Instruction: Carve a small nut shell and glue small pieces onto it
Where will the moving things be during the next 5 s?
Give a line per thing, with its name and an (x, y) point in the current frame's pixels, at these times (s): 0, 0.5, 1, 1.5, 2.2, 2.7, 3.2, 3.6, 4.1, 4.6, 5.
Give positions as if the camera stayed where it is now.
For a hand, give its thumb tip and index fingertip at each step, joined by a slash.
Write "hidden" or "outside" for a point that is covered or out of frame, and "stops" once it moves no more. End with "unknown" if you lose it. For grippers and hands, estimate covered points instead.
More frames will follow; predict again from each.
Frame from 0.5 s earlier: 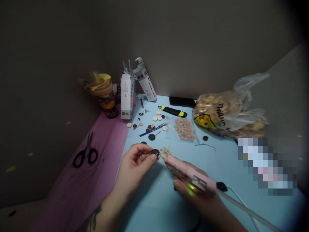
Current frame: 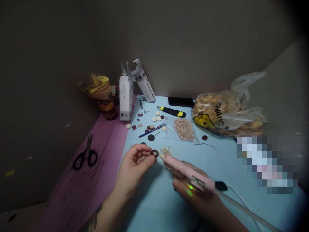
left hand: (155, 156)/(149, 150) (153, 153)/(150, 153) (156, 155)/(152, 153) (157, 159)/(155, 154) (156, 157)/(155, 155) (157, 158)/(156, 156) (158, 160)/(156, 158) (156, 157)/(155, 154) (158, 161)/(156, 157) stops

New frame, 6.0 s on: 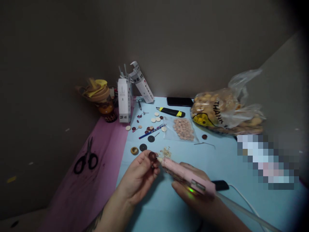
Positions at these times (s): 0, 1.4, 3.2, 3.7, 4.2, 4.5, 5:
pink hot glue gun: (190, 177) (191, 178) (192, 178) (200, 166) (202, 167) (203, 168) (204, 170)
dark brown shell cap: (153, 157) (152, 156) (155, 157) (170, 171) (173, 175) stops
left hand: (151, 157)/(154, 157) (151, 159)/(154, 157) (157, 159)/(154, 160) (172, 174)/(171, 175) (174, 176)/(175, 176) (174, 178)/(174, 179) (175, 177)/(174, 179)
right hand: (173, 183)/(164, 173) (175, 183)/(165, 177) (176, 185)/(163, 168) (170, 176)/(176, 146) (171, 177)/(175, 159) (172, 178)/(179, 153) (171, 177)/(175, 165)

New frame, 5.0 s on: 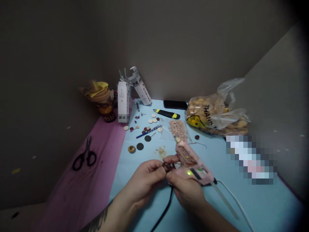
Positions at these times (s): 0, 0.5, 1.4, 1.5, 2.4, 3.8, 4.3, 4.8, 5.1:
pink hot glue gun: (194, 164) (197, 160) (211, 161) (212, 161) (215, 163) (230, 162) (214, 164) (206, 167) (200, 167)
dark brown shell cap: (167, 167) (171, 165) (182, 161) (182, 162) (185, 163) (195, 163) (183, 164) (175, 162) (174, 161)
small yellow nut shell: (132, 149) (132, 149) (132, 149) (132, 149) (131, 148) (133, 139) (172, 159) (170, 160) (169, 160)
left hand: (168, 169)/(167, 172) (172, 180)/(165, 168) (123, 137)/(120, 133) (121, 133)/(117, 130) (135, 152)/(135, 146) (136, 143)/(135, 134) (176, 166)/(169, 153) (174, 168)/(168, 156) (173, 168)/(168, 157)
right hand: (165, 172)/(169, 161) (169, 169)/(177, 157) (180, 163)/(187, 149) (180, 164)/(188, 150) (185, 166)/(193, 146) (194, 165)/(202, 154) (182, 168)/(189, 151) (175, 168)/(177, 148) (175, 168)/(178, 145)

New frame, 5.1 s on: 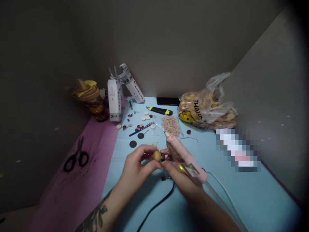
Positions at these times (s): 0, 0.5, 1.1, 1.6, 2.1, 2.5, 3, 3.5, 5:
pink hot glue gun: (187, 160) (184, 159) (181, 158) (185, 154) (189, 157) (190, 157) (188, 154) (188, 151) (205, 145)
dark brown shell cap: (163, 157) (163, 157) (164, 158) (165, 158) (165, 160) (166, 160) (164, 159) (164, 160) (143, 143)
small yellow nut shell: (157, 155) (157, 156) (157, 157) (160, 158) (161, 158) (162, 158) (160, 159) (160, 159) (143, 147)
left hand: (161, 163)/(157, 153) (161, 162)/(158, 154) (162, 163)/(158, 154) (166, 169)/(162, 156) (166, 165)/(165, 157) (167, 168)/(165, 156) (162, 164)/(163, 157) (163, 166)/(160, 151) (142, 141)/(152, 148)
right hand: (164, 163)/(167, 141) (163, 161)/(164, 143) (162, 162)/(162, 145) (162, 159)/(168, 135) (163, 158)/(174, 136) (164, 157)/(174, 136) (163, 156)/(164, 150) (163, 157)/(170, 141) (186, 144)/(187, 143)

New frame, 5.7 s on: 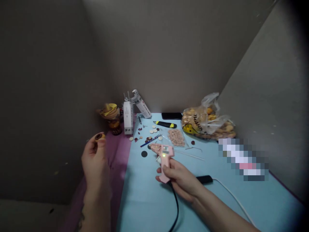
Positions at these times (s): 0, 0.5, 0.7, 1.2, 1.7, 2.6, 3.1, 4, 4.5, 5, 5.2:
pink hot glue gun: (164, 155) (131, 152) stops
dark brown shell cap: (98, 136) (124, 141) (143, 150) hidden hidden hidden hidden hidden hidden hidden hidden
small yellow nut shell: (101, 138) (125, 144) (143, 154) (172, 158) (169, 159) (164, 156) (163, 155) (170, 163) stops
left hand: (104, 138)/(104, 132) (122, 142)/(131, 143) (139, 151)/(145, 152) (143, 142)/(136, 131) (170, 162)/(168, 152) (165, 157)/(165, 152) (163, 155)/(164, 153) (169, 160)/(168, 158) (167, 159)/(166, 155) (167, 158)/(169, 154) (168, 160)/(169, 155)
right hand: (160, 164)/(160, 162) (134, 156)/(137, 158) (149, 161)/(149, 146) (169, 160)/(168, 154) (168, 160)/(166, 152) (204, 141)/(202, 145) (175, 155)/(173, 155) (169, 164)/(168, 160) (168, 163)/(165, 157) (168, 163)/(167, 160) (169, 163)/(168, 161)

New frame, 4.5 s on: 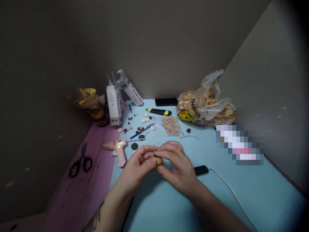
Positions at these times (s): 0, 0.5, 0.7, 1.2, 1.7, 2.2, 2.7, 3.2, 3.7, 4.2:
small yellow nut shell: (158, 160) (160, 160) (160, 161) (157, 161) (159, 161) (160, 160) (155, 156) (154, 155) (154, 154) (152, 156)
right hand: (158, 161)/(153, 155) (157, 162)/(156, 159) (159, 162)/(157, 160) (158, 162)/(155, 156) (159, 161)/(156, 157) (159, 161)/(156, 156) (166, 153)/(160, 153) (163, 155)/(158, 155) (162, 155)/(158, 155) (161, 157)/(154, 155)

